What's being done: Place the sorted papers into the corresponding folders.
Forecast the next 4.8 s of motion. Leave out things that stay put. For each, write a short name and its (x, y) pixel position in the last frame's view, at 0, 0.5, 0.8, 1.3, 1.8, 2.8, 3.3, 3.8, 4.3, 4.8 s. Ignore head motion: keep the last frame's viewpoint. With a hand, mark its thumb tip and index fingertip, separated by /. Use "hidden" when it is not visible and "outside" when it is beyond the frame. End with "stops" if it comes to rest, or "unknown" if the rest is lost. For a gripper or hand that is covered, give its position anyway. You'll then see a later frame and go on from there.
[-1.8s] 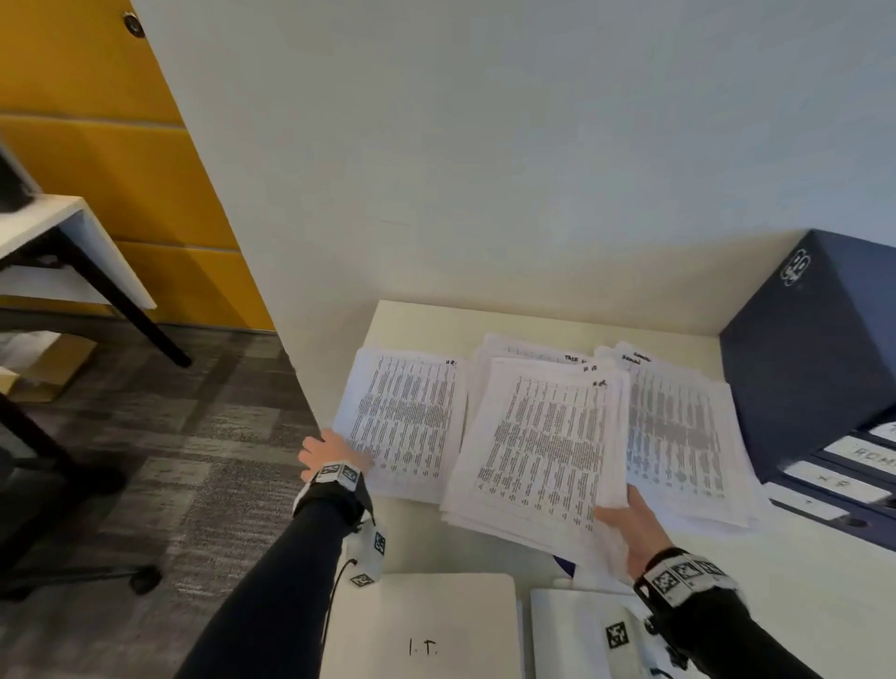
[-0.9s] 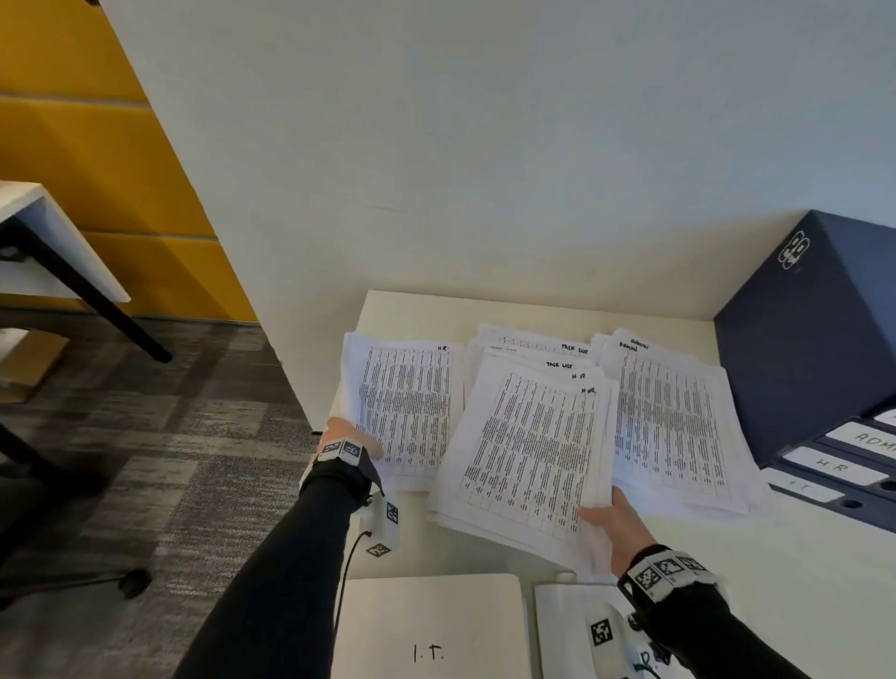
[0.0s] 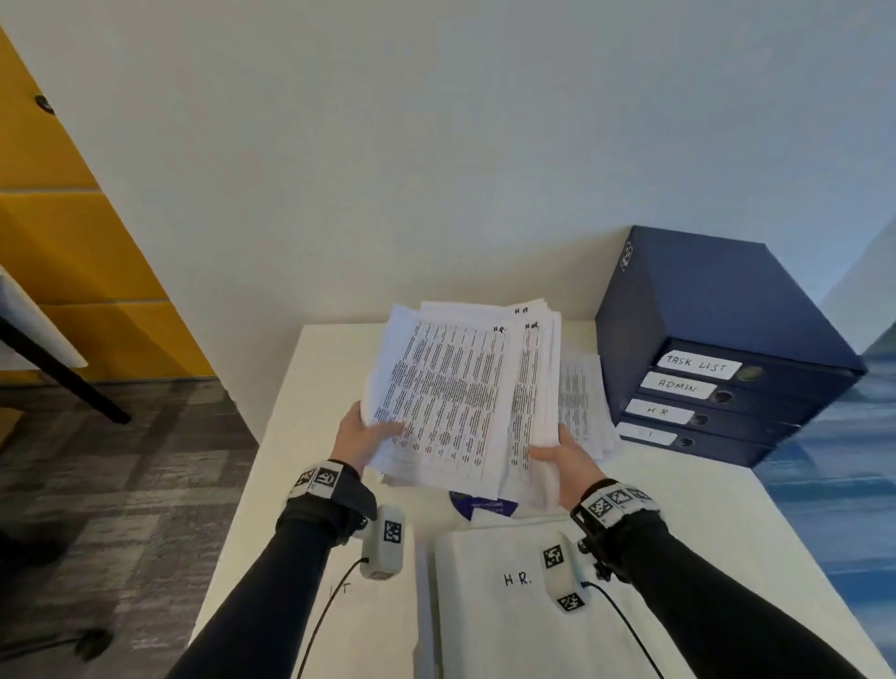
stack of printed papers marked H.R.: (521, 399) (587, 416) (690, 442) (763, 517) (771, 520) (796, 562) (801, 564) (820, 579) (803, 572) (784, 503)
left hand: (406, 429)/(387, 409) (533, 448)/(513, 412) (631, 462)/(583, 427) (722, 477)/(685, 431) (728, 467)/(694, 422) (722, 496)/(686, 459) (716, 440)/(705, 447) (825, 542)/(833, 520) (784, 513)/(772, 501) (747, 482)/(696, 445)
right hand: (526, 455)/(531, 421) (666, 442)/(642, 436) (723, 508)/(715, 477) (827, 538)/(836, 499) (877, 511)/outside (881, 608)/outside outside outside (889, 564)/(853, 545) (875, 574)/(862, 537)

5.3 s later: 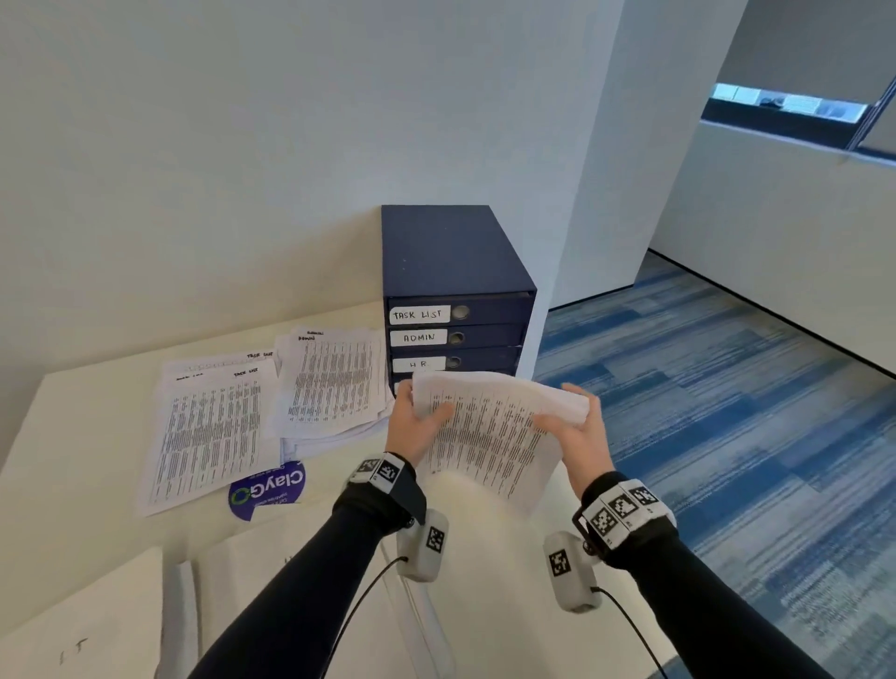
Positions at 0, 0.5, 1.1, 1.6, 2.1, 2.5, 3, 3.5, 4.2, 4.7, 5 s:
stack of printed papers marked H.R.: (493, 434) (491, 431) (504, 431) (504, 458) (468, 452) (478, 518) (472, 507) (403, 575) hidden hidden hidden
cream folder labeled H.R.: (336, 623) (336, 623) (336, 623) (336, 623) (336, 623) (336, 623) (274, 639) (306, 624) (315, 610) (326, 577) (191, 571)
left hand: (450, 407)/(432, 386) (460, 406)/(451, 394) (450, 403)/(434, 393) (454, 437)/(439, 428) (419, 404)/(400, 396) (387, 547)/(318, 524) (343, 536)/(327, 539) (300, 527)/(294, 550) (233, 637)/(213, 621) (255, 568)/(240, 535) (91, 604)/(76, 577)
right hand: (530, 419)/(557, 387) (559, 402)/(547, 385) (565, 430)/(567, 411) (570, 449)/(581, 431) (514, 436)/(498, 419) (531, 532)/(525, 513) (517, 529)/(513, 511) (396, 597)/(401, 576) (393, 590)/(375, 578) (362, 520)/(392, 537) (247, 540)/(274, 534)

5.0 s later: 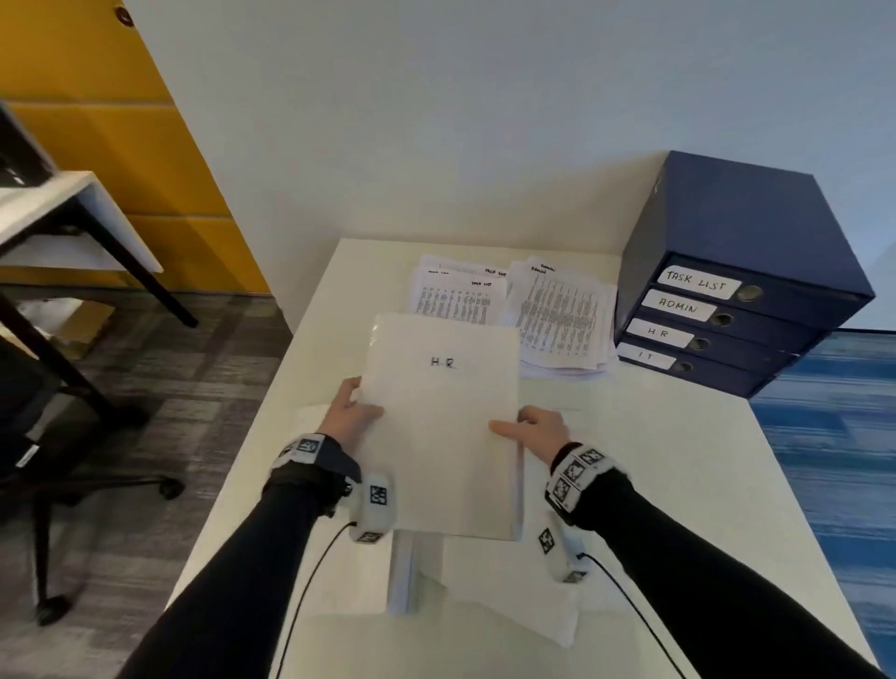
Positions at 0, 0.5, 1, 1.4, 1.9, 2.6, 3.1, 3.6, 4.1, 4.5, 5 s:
stack of printed papers marked Admin: (561, 316) (561, 316) (561, 316) (561, 316) (558, 318) (560, 306) (615, 292) (730, 373) (726, 416) (731, 411) (755, 412)
cream folder labeled H.R.: (442, 424) (359, 505) (339, 441) stops
left hand: (380, 413)/(372, 390) (312, 477)/(269, 460) (409, 348)/(392, 340) (419, 338)/(395, 332) (513, 330)/(509, 314) (516, 338)/(502, 329) (567, 293)/(549, 277) (681, 354)/(668, 322) (703, 367)/(676, 334) (696, 380)/(678, 351) (793, 363)/(781, 351)
right hand: (490, 421)/(507, 427) (399, 493)/(417, 493) (494, 385)/(502, 391) (522, 372)/(513, 376) (593, 353)/(628, 365) (602, 336)/(601, 326) (644, 384)/(654, 365) (789, 397)/(810, 366) (799, 417)/(819, 397) (802, 404)/(853, 385) (835, 387)/(840, 385)

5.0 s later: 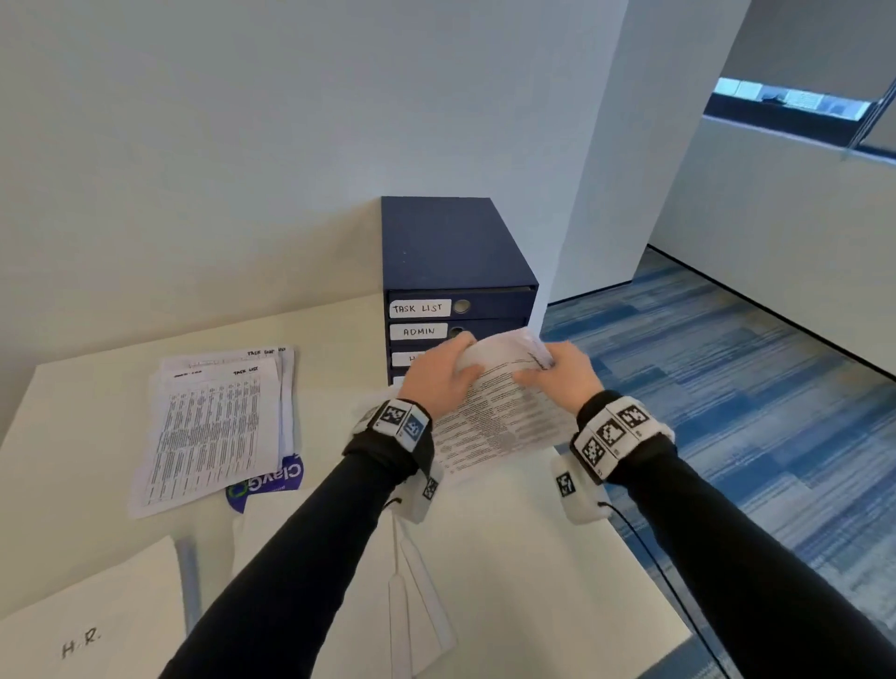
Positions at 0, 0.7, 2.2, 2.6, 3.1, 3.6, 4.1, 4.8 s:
stack of printed papers marked Admin: (483, 410) (492, 444) (500, 441) (490, 420) (488, 430) (467, 459) (448, 441) (435, 435)
left hand: (484, 362)/(476, 354) (429, 370)/(405, 376) (467, 399)/(437, 381) (454, 399)/(436, 386) (457, 410)/(450, 401) (450, 402)/(442, 388) (397, 393)/(384, 386) (363, 427)/(345, 426)
right hand: (515, 372)/(519, 368) (563, 426)/(571, 396) (537, 422)/(541, 410) (514, 422)/(529, 400) (515, 451)/(522, 430) (509, 443)/(506, 431) (537, 421)/(561, 395) (464, 469)/(467, 456)

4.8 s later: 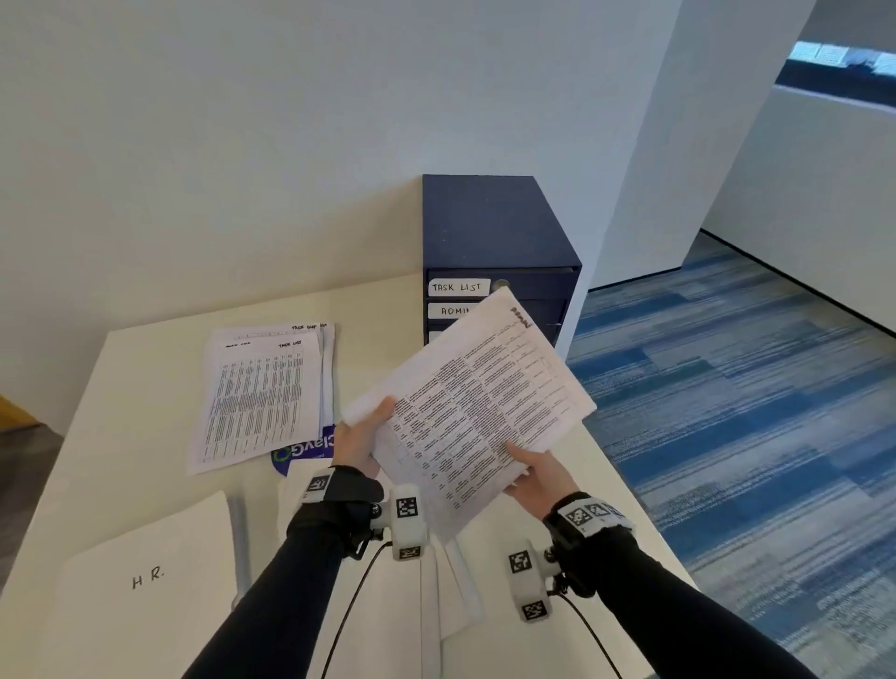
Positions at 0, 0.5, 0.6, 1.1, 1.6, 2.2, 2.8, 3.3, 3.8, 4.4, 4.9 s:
stack of printed papers marked Admin: (470, 413) (511, 355) (517, 361) (518, 390) (494, 420) (528, 495) (454, 518) (451, 539) hidden hidden hidden
cream folder labeled Admin: (364, 588) (364, 588) (364, 588) (364, 588) (364, 588) (364, 588) (332, 559) (367, 555) (381, 548) (393, 546) (289, 481)
left hand: (401, 401)/(383, 400) (459, 355)/(443, 340) (465, 361)/(448, 347) (480, 405)/(466, 389) (463, 438)/(453, 427) (432, 503)/(368, 475) (362, 472)/(367, 471) (304, 551)/(285, 535) (307, 558)/(298, 541) (331, 546)/(318, 529) (208, 504)/(196, 482)
right hand: (498, 448)/(501, 435) (554, 377)/(557, 348) (557, 379)/(558, 355) (545, 405)/(549, 387) (533, 434)/(532, 422) (566, 515)/(566, 502) (486, 528)/(484, 513) (455, 538)/(466, 523) (435, 526)/(433, 516) (451, 548)/(439, 530) (332, 430)/(353, 463)

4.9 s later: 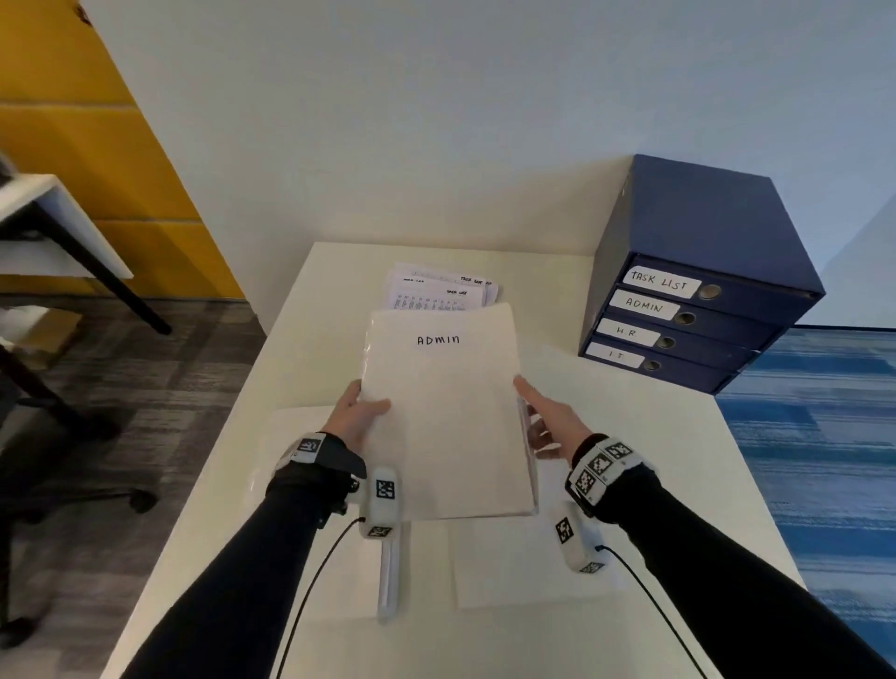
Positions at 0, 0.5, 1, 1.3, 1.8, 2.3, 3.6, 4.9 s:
stack of printed papers marked Task List: (438, 293) (438, 293) (438, 293) (438, 293) (438, 325) (441, 272) (455, 274) (456, 299)
cream folder labeled Admin: (445, 413) (336, 512) (363, 484) stops
left hand: (389, 407)/(382, 385) (272, 497)/(251, 493) (369, 351)/(352, 338) (386, 335)/(361, 329) (405, 328)/(388, 335) (401, 295)/(394, 282) (424, 238)/(421, 233) (410, 282)/(418, 250)
right hand: (513, 381)/(520, 418) (384, 509)/(395, 497) (460, 374)/(466, 382) (482, 339)/(494, 349) (467, 327)/(482, 338) (480, 308)/(482, 296) (486, 249)/(505, 209) (529, 298)/(528, 260)

